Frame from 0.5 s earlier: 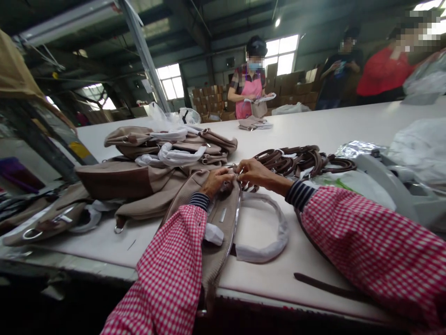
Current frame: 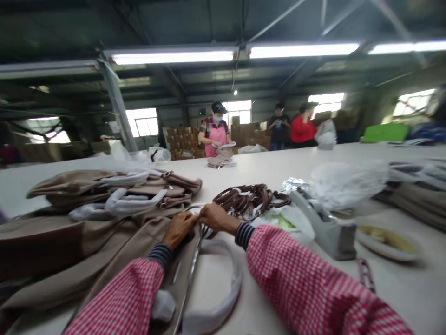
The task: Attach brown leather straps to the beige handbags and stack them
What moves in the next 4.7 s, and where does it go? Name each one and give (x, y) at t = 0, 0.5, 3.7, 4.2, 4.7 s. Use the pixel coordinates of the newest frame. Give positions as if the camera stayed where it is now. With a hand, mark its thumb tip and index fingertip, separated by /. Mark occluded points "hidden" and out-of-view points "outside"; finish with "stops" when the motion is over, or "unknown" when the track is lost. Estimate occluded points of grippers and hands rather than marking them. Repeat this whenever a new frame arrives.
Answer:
beige handbag with wrapped handles: (174, 279) (183, 267) (174, 260) (178, 284) (160, 321)
left hand: (200, 214)/(193, 225) (196, 212)/(192, 222) (170, 271)/(164, 276) (193, 256)/(184, 259) (176, 301)/(159, 303)
right hand: (204, 220)/(204, 222) (202, 325)/(210, 317) (205, 277)/(208, 275) (199, 282)/(182, 266) (195, 299)/(194, 292)

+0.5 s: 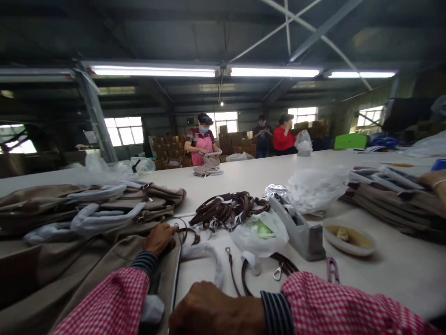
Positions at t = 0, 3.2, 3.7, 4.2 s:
beige handbag with wrapped handles: (159, 284) (148, 277) (150, 303) outside
left hand: (177, 223)/(173, 234) (143, 290)/(136, 296) (166, 269)/(157, 274) (144, 322)/(126, 327)
right hand: outside/(183, 334) (180, 292)/(185, 289) (175, 299)/(157, 282) (167, 318)/(168, 310)

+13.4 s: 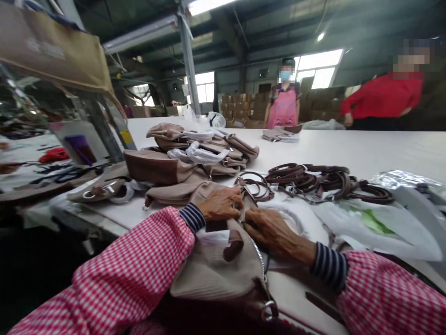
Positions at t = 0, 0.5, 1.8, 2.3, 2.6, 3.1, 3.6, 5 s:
beige handbag with wrapped handles: (223, 261) (223, 259) (224, 244) (228, 241) (229, 235) (225, 230) (226, 235) (220, 247)
left hand: (239, 212)/(242, 209) (236, 211)/(247, 199) (241, 197)/(244, 193) (244, 193)/(243, 195) (245, 195)/(243, 202) (239, 193)/(241, 196) stops
right hand: (246, 223)/(249, 227) (245, 220)/(249, 224) (245, 195)/(245, 194) (247, 189)/(248, 190) (251, 201)/(246, 201) (276, 194)/(268, 189) (371, 221)/(364, 221) (375, 244)/(373, 250)

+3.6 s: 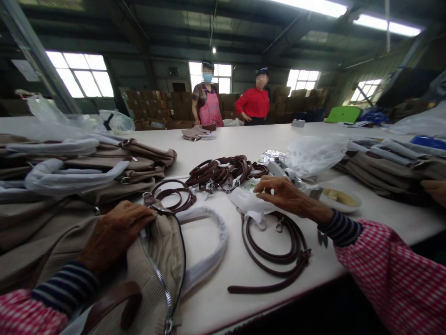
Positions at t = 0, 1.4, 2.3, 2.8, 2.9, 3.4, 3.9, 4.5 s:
beige handbag with wrapped handles: (136, 284) (127, 309) (131, 309) (140, 304) (142, 305) (142, 281) (145, 265) (144, 267)
left hand: (151, 216)/(155, 218) (153, 216)/(154, 217) (152, 218)/(154, 217) (152, 217)/(156, 218) (152, 217)/(155, 218) (147, 218)/(145, 224) stops
right hand: (258, 195)/(255, 197) (259, 215)/(259, 219) (256, 206)/(260, 198) (231, 204)/(232, 207) (223, 189)/(225, 190) (199, 167)/(198, 169) (215, 198)/(211, 201) (199, 172)/(199, 172)

